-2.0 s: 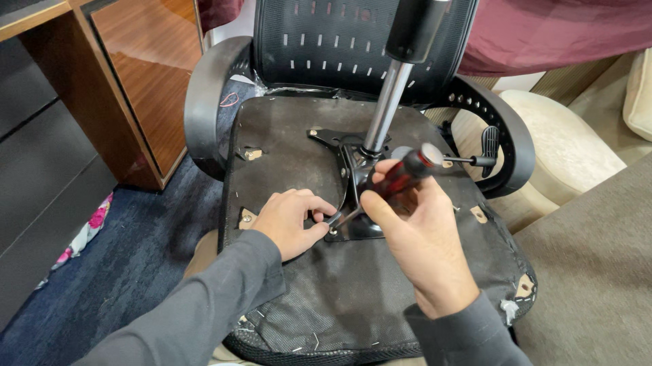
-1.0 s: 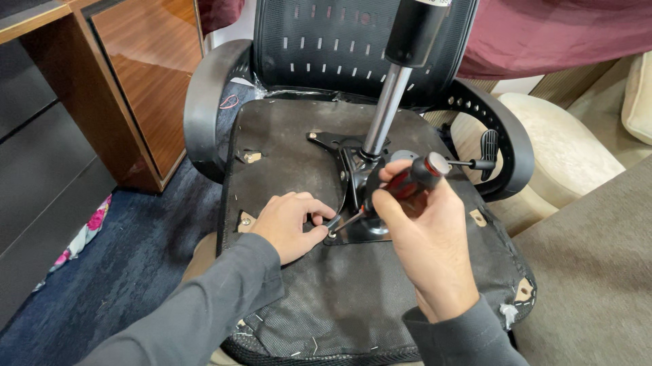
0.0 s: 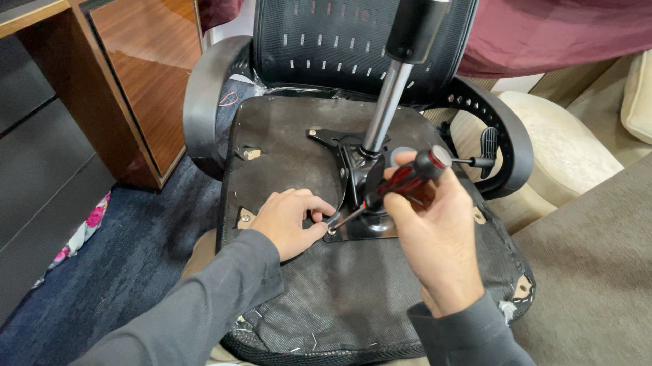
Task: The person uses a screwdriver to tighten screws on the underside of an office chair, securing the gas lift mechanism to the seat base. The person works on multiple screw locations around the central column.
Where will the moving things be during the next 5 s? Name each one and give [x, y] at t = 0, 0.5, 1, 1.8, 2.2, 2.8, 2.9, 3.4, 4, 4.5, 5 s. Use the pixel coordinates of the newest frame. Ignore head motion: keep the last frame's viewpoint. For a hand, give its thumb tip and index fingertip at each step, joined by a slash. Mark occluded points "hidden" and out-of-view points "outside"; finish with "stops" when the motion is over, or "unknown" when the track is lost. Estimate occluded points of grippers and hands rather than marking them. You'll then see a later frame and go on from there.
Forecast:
right hand: [389, 198]/[397, 163] [368, 200]/[374, 191] [388, 200]/[398, 166] [371, 199]/[389, 182] [376, 190]/[393, 177] [376, 192]/[398, 168] [376, 192]/[395, 171] [373, 197]/[390, 165] [372, 202]/[389, 173] [370, 199]/[385, 182] [371, 197]/[393, 172]

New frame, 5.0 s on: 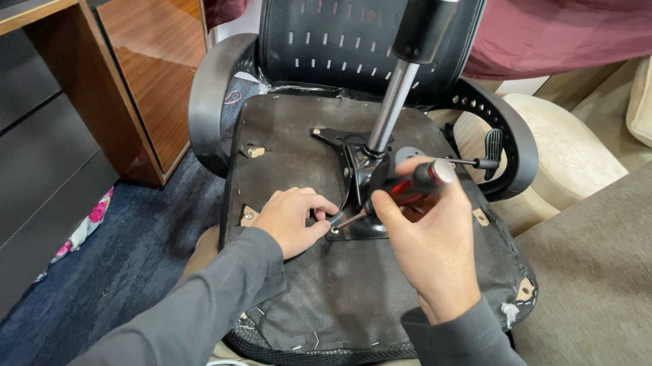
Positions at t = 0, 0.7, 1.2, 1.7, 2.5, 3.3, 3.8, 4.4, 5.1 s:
red and black screwdriver: [403, 189] [402, 186] [405, 191] [400, 187] [399, 194] [400, 193] [404, 190] [409, 190] [438, 196]
right hand: [376, 197]/[398, 172] [378, 193]/[394, 172] [375, 196]/[388, 183] [379, 202]/[390, 178] [377, 205]/[388, 176] [367, 201]/[375, 195] [379, 200]/[392, 185] [379, 189]/[386, 187] [420, 184]/[421, 185]

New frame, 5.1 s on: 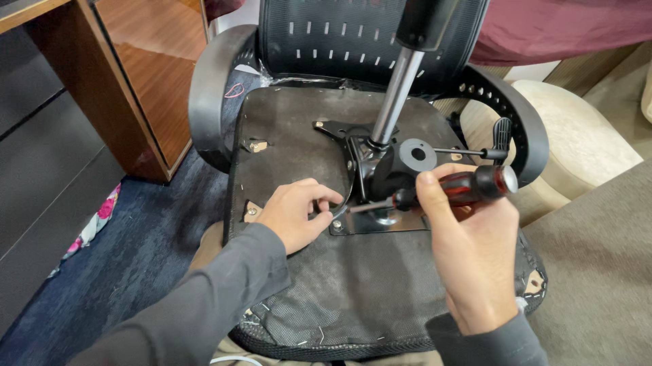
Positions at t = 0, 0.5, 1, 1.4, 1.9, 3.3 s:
red and black screwdriver: [443, 191] [417, 197] [419, 192] [405, 179] [414, 185] [417, 186]
right hand: [424, 179]/[425, 180] [394, 188]/[402, 190] [396, 189]/[407, 185] [377, 192]/[392, 169] [393, 195]/[399, 177] [388, 197]/[402, 175]

